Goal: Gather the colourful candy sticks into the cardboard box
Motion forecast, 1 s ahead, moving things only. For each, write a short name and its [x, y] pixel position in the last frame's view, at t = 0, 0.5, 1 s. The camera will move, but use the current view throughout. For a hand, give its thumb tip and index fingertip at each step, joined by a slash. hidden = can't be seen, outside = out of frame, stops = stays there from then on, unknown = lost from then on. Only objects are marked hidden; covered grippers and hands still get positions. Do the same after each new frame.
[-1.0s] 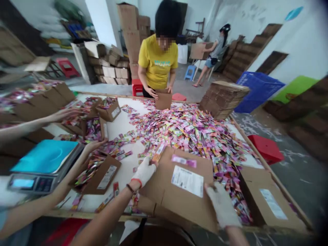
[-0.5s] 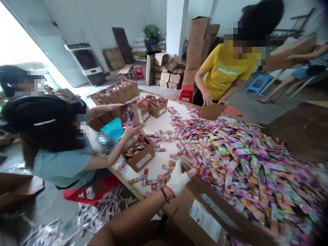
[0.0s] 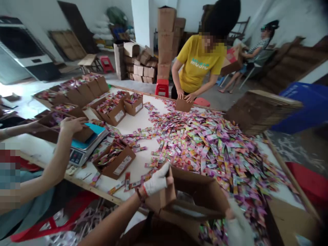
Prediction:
brown cardboard box with white label: [189, 198] [180, 199] [177, 198]
left hand: [174, 180]/[173, 162] [172, 195]/[176, 177] [178, 231]/[180, 188]
right hand: [225, 210]/[223, 193] [200, 198]/[205, 194] [188, 198]/[183, 197]

